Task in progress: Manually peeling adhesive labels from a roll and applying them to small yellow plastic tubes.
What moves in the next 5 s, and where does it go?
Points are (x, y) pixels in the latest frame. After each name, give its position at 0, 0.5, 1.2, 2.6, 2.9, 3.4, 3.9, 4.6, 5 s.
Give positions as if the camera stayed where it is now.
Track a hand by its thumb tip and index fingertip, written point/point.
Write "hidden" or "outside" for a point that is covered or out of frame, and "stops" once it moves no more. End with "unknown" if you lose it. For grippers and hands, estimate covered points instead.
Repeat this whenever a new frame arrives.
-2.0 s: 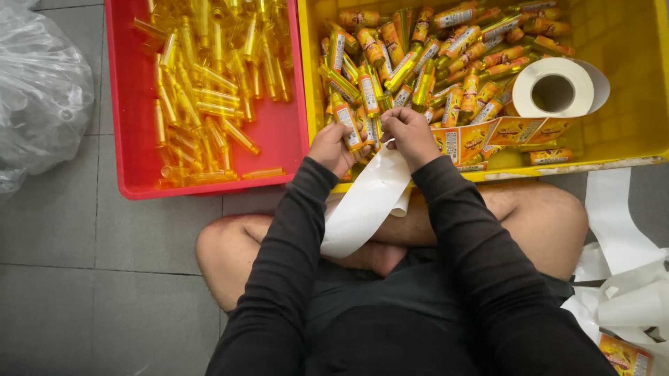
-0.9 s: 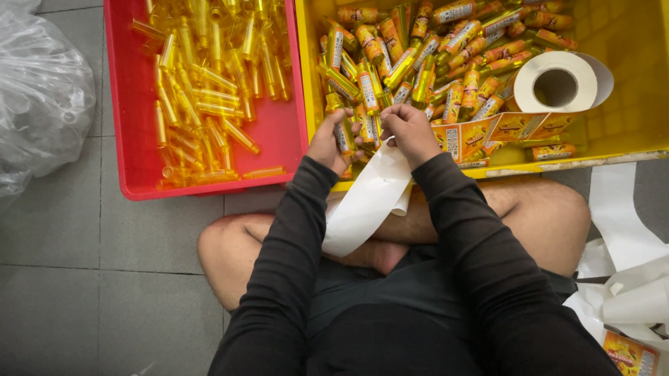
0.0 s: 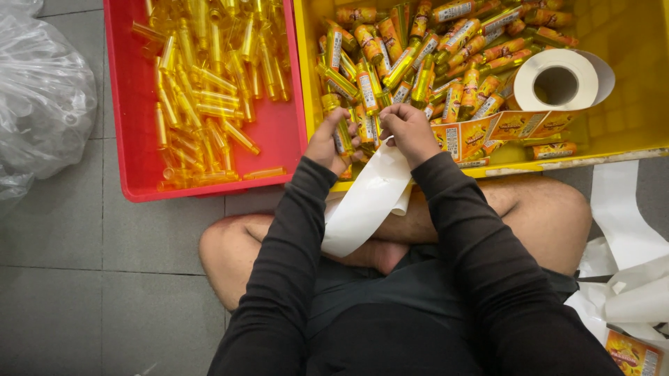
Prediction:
labeled yellow tube: (338, 125) (340, 117) (356, 8) (348, 4) stops
roll of labels: (555, 85) (555, 85) (555, 85) (555, 85) (555, 85) (553, 67) (558, 66) (561, 71) (560, 71)
white label backing strip: (368, 196) (367, 194) (377, 186) (362, 182) (333, 185) (334, 205) (322, 216) (303, 237) (297, 239)
left hand: (340, 109)/(347, 114) (363, 140)/(351, 108) (381, 87)/(364, 77) (334, 203)/(337, 170) (285, 207)/(288, 173) (300, 224)/(303, 195) (292, 241)/(296, 210) (265, 271)/(263, 234) (265, 274)/(262, 238)
right hand: (382, 117)/(381, 117) (382, 116)/(379, 116) (385, 115)/(381, 113) (419, 153)/(411, 135) (452, 148)/(451, 123) (524, 97)/(536, 92) (517, 92)/(540, 84) (516, 78)/(546, 87) (516, 95)/(558, 66)

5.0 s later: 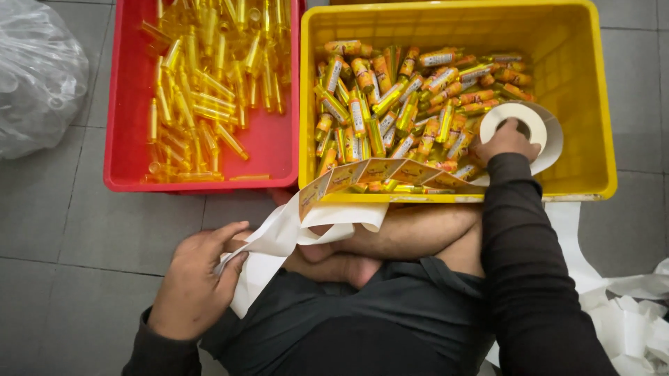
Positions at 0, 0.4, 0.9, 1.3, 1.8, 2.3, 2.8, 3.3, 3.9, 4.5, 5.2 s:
white label backing strip: (276, 232) (276, 233) (271, 237) (275, 243) (292, 230) (286, 231) (288, 232) (305, 242) (324, 239) (333, 207) (308, 233)
left hand: (241, 262)/(244, 225) (242, 263)/(245, 229) (237, 266)/(237, 227) (256, 271)/(256, 234) (273, 264)/(274, 254) (273, 274)/(272, 266) (292, 250)/(297, 234) (299, 254)/(307, 226) (312, 254)/(319, 227) (336, 219)/(325, 222) (305, 221)/(314, 215)
right hand: (478, 144)/(511, 125) (481, 148)/(506, 122) (484, 145)/(507, 120) (492, 136)/(504, 122) (478, 174)/(482, 172) (465, 184)/(469, 180) (439, 201)/(441, 194) (427, 206)/(428, 204) (427, 199)/(435, 196) (355, 219)/(362, 202) (355, 226)/(355, 213)

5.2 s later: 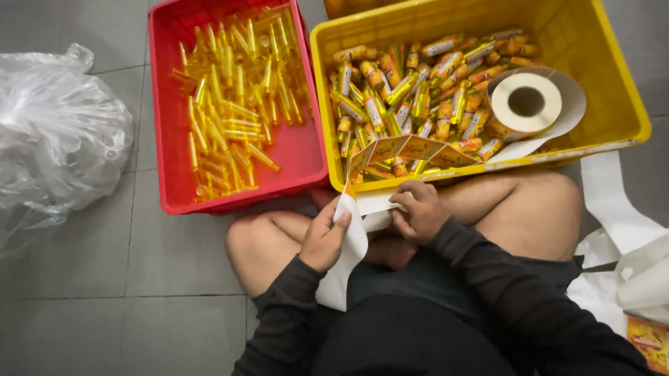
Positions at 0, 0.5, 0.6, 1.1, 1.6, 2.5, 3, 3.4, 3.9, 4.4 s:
white label backing strip: (351, 225) (354, 227) (354, 228) (354, 227) (354, 228) (364, 226) (371, 224) (377, 216) (316, 175) (306, 182)
orange adhesive label: hidden hidden hidden (353, 180) (367, 188) (370, 185) (374, 188) (394, 190) (450, 135) (317, 172)
left hand: (349, 210)/(355, 206) (351, 211)/(355, 210) (350, 209)/(357, 209) (347, 212)/(353, 194) (341, 210)/(353, 192) (369, 202)/(368, 183) (366, 206)/(373, 185) (358, 209)/(370, 184) (287, 178)/(277, 138) (322, 188)/(295, 146)
right hand: (393, 213)/(392, 201) (385, 221)/(381, 209) (385, 221)/(382, 210) (386, 205)/(385, 188) (380, 180)/(379, 170) (370, 187)/(365, 180) (371, 196)/(370, 183) (392, 180)/(387, 185) (476, 114)/(466, 115) (330, 190)/(340, 136)

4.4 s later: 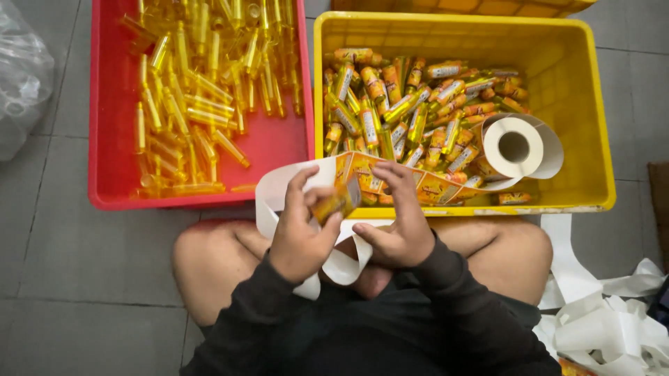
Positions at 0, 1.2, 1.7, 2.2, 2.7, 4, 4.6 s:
orange adhesive label: (338, 203) (438, 146) (439, 146) (442, 150) (440, 157) (429, 128) (424, 130)
clear yellow plastic tubes: hidden hidden hidden (224, 129) (200, 143) (353, 125) (358, 132)
left hand: (341, 221)/(316, 168) (253, 171)/(241, 141) (263, 188)/(259, 187) (226, 141)/(206, 113) (220, 156)/(178, 142) (369, 150)/(350, 117) (360, 141)/(357, 123)
right hand: (351, 225)/(371, 167) (444, 167)/(445, 161) (444, 161)/(446, 174) (445, 167)/(451, 177) (447, 171)/(451, 170) (434, 147)/(436, 143) (435, 144)/(433, 140)

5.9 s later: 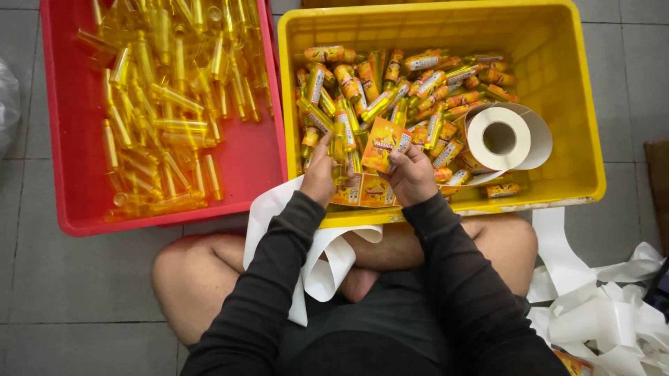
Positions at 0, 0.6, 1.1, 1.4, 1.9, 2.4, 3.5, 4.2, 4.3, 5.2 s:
orange adhesive label: (386, 145) (386, 146) (382, 156) (385, 161) (375, 160) (369, 161) stops
clear yellow plastic tubes: (339, 149) (333, 143) (342, 142) (346, 141) (346, 145) (345, 138) stops
left hand: (334, 161)/(332, 131) (341, 147)/(327, 128) (341, 160)/(326, 132) (342, 167)/(335, 134) (349, 147)/(342, 133) (354, 147)/(342, 132) (352, 167)/(345, 139) (357, 171)/(346, 140) (359, 173)/(342, 141) (361, 180)/(340, 139)
right hand: (391, 151)/(394, 152) (385, 157)/(386, 142) (384, 164)/(385, 148) (388, 157)/(385, 150) (374, 159)/(376, 153) (368, 163)/(371, 157) (365, 165)/(369, 161) (364, 165)/(367, 160) (364, 164)/(367, 159) (372, 156)/(373, 154)

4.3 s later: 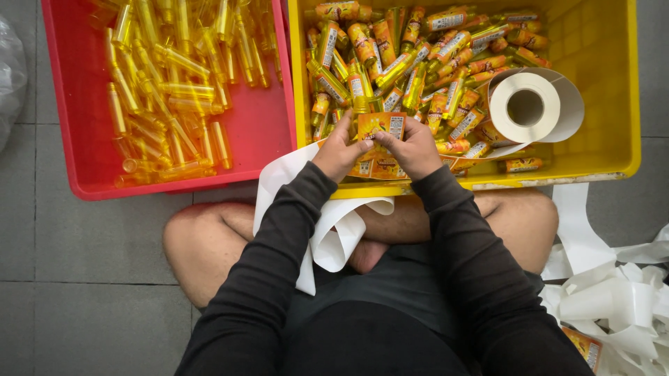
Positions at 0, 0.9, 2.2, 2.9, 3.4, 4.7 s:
orange adhesive label: (380, 134) (381, 130) (362, 127) (358, 126) (357, 131) (355, 125)
clear yellow plastic tubes: (362, 109) (358, 108) (348, 110) (347, 114) (347, 120) (344, 115)
left hand: (371, 145)/(354, 109) (373, 152)/(352, 107) (356, 119)/(351, 109) (357, 141)/(341, 117) (354, 129)/(347, 118) (355, 123)/(345, 111)

